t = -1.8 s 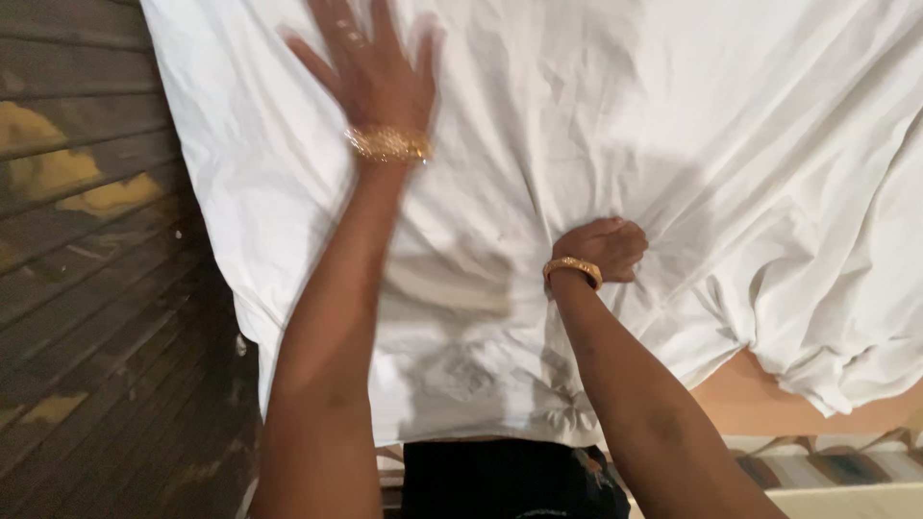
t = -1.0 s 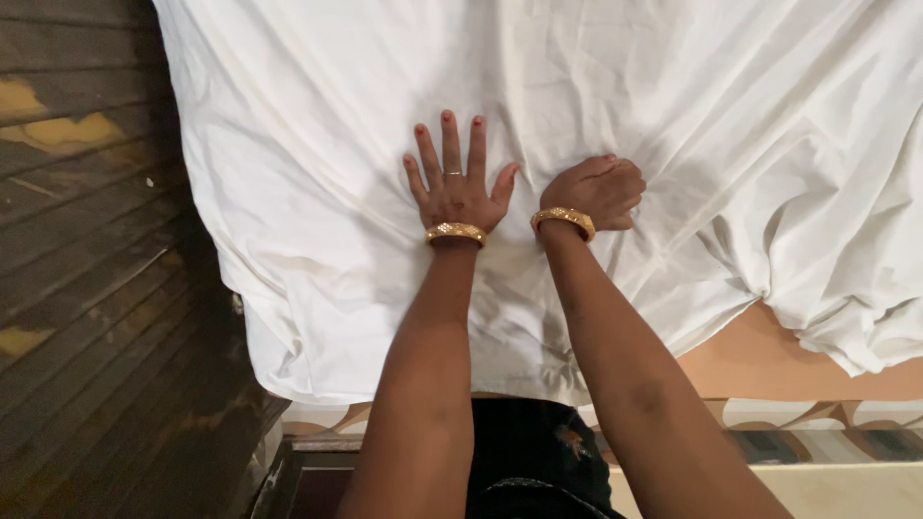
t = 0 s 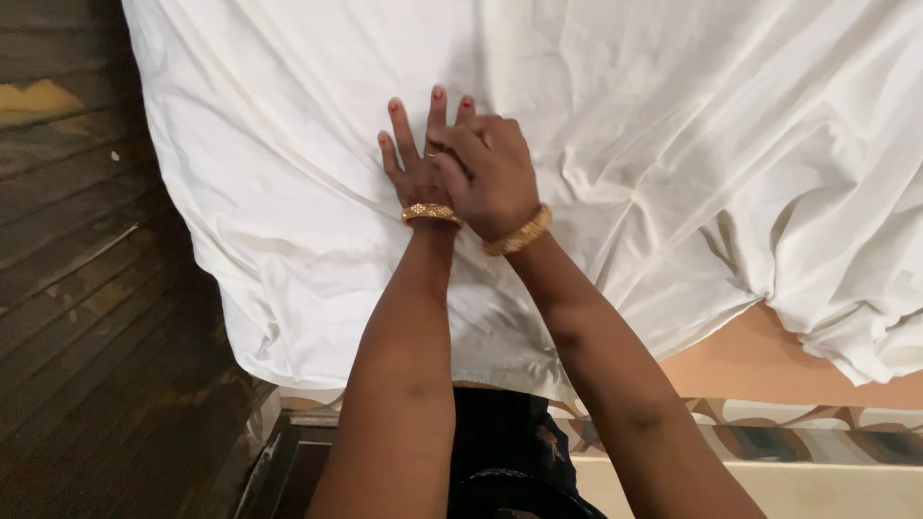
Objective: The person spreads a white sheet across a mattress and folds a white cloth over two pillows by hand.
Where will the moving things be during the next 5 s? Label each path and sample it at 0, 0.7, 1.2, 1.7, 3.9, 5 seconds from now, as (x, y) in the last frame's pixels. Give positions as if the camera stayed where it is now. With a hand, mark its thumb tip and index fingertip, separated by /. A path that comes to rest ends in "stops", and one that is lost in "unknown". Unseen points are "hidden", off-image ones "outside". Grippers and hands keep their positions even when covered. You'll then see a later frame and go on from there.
white bed sheet: (534, 108) (532, 103) (536, 103) (552, 111) (575, 262) (609, 301)
left hand: (476, 140)/(461, 94) (470, 121)/(464, 87) (475, 129)/(469, 91) (487, 144)/(475, 99) (543, 252)/(535, 218) (551, 352)/(533, 337)
right hand: (442, 159)/(436, 136) (414, 156)/(429, 137) (438, 163)/(436, 150) (789, 157)/(845, 129) (652, 303)/(675, 275) (769, 320)/(810, 308)

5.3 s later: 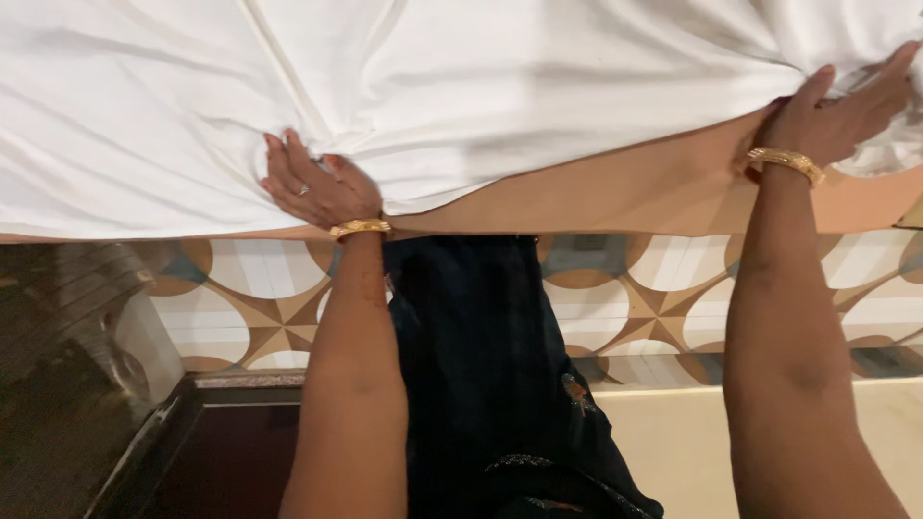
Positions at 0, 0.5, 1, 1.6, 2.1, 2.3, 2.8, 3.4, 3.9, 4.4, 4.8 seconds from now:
white bed sheet: (447, 79) (471, 90) (458, 103) (415, 146) (403, 157) (404, 153) (390, 151) (392, 90) outside outside outside
left hand: (324, 159)/(286, 130) (321, 156)/(285, 129) (331, 152)/(288, 130) (296, 263)/(310, 251) (311, 295)/(321, 278) (321, 287)/(329, 271) (412, 257)/(410, 244) (315, 106)/(252, 69) (311, 118)/(257, 82) (320, 122)/(266, 86) (319, 123)/(268, 88)
right hand: (818, 85)/(911, 48) (621, 143)/(626, 122) (588, 221)/(610, 210) (609, 246)/(598, 242) (594, 277)/(585, 270) (579, 273)/(570, 262) (488, 262)/(484, 252) (626, 79)/(682, 55) (629, 56)/(683, 56) (631, 52)/(685, 54) (625, 60)/(684, 57)

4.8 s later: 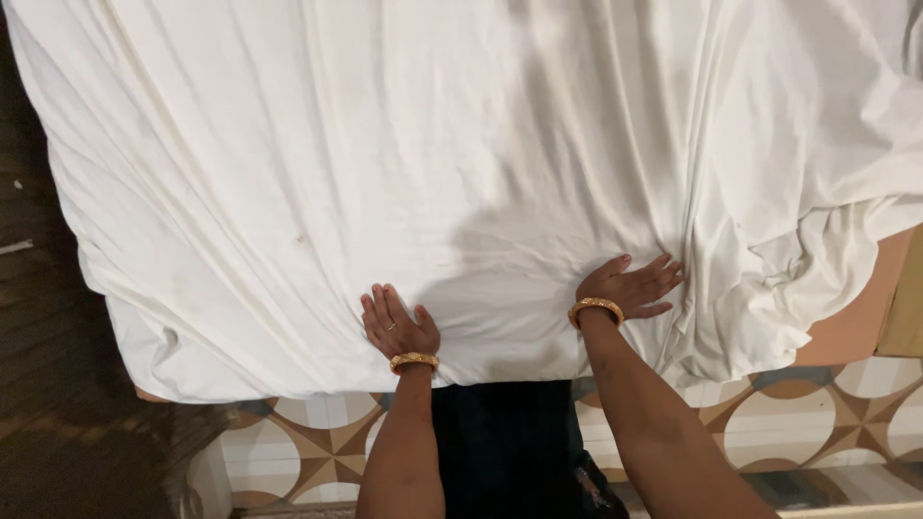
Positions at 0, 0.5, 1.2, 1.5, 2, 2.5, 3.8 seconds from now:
white bed sheet: (483, 180) (456, 181) (483, 231) (488, 237) (493, 239) (471, 240) (353, 271)
left hand: (417, 306)/(386, 287) (418, 307)/(386, 287) (418, 305)/(388, 286) (421, 306)/(393, 287) (419, 307)/(390, 288) (417, 305)/(388, 286) (144, 353)/(108, 349)
right hand: (630, 258)/(670, 255) (628, 258)/(670, 257) (709, 289)/(753, 287) (758, 320)/(774, 324) (533, 326)/(549, 299) (541, 302)/(573, 284) (467, 309)/(498, 289)

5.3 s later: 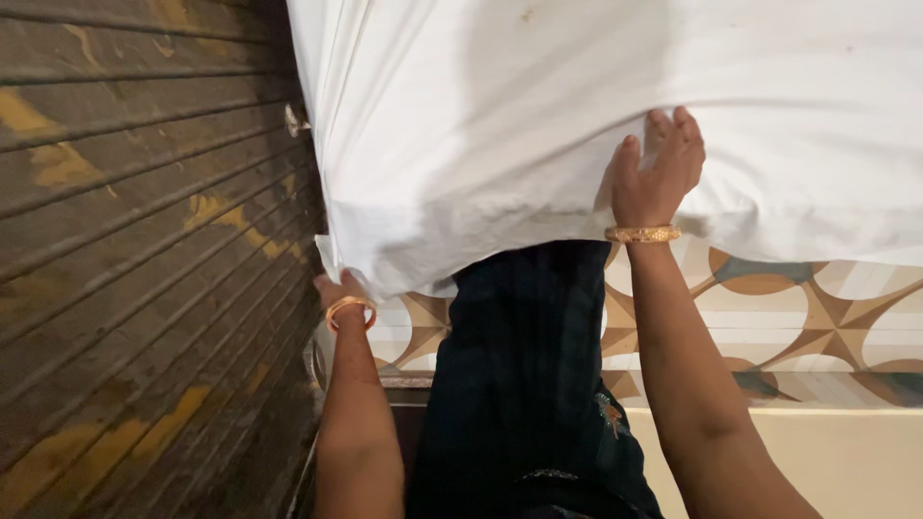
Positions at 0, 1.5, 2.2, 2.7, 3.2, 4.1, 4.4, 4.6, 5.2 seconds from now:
white bed sheet: (591, 108) (592, 90) (577, 89) (617, 93) (659, 87) (645, 69) (625, 52) (667, 5) outside
right hand: (627, 144)/(655, 115) (628, 90)/(665, 62) (629, 88)/(668, 59) (678, 146)/(709, 103) (853, 161)/(900, 143) (747, 74)/(766, 33) unknown

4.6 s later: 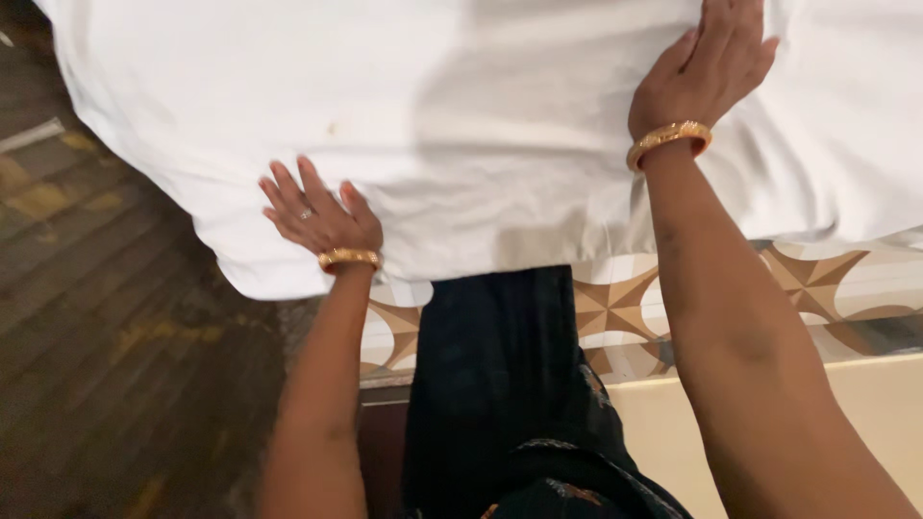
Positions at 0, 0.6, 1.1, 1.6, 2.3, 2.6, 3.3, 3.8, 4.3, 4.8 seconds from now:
white bed sheet: (476, 115) (487, 69) (484, 50) (496, 45) (639, 57) (712, 54) (708, 73) (692, 90) (693, 132) (648, 164)
left hand: (344, 183)/(299, 158) (569, 217)/(573, 171) (255, 185)/(200, 188) (602, 94)/(617, 49) (595, 110)/(604, 62) (601, 98)/(604, 55) (604, 98)/(608, 53) (603, 100)/(610, 54) (601, 104)/(620, 51) (743, 129)/(725, 91)
right hand: (694, 35)/outside (686, 44)/outside (678, 51)/outside (679, 50)/outside (681, 48)/outside outside outside (907, 57)/outside (876, 78)/outside (867, 74)/outside

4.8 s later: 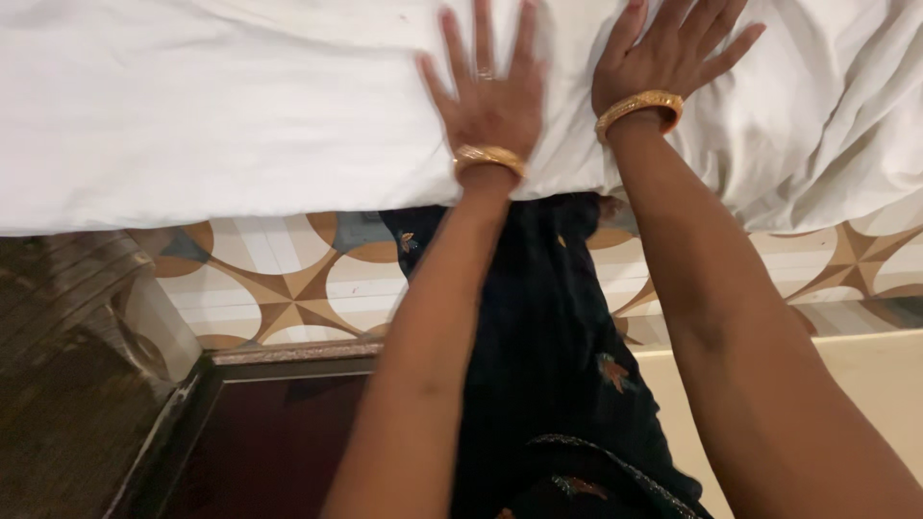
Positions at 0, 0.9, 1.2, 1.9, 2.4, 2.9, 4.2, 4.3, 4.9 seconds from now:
white bed sheet: (418, 94) (618, 45) (636, 27) (680, 10) outside outside outside outside outside
left hand: (513, 58)/(482, 3) (543, 62)/(532, 2) (540, 64)/(530, 5) (549, 56)/(536, 1) (550, 55)/(534, 0) (559, 54)/(540, 0) outside outside outside
right hand: (641, 6)/outside (702, 60)/outside (836, 26)/outside outside outside outside outside outside outside

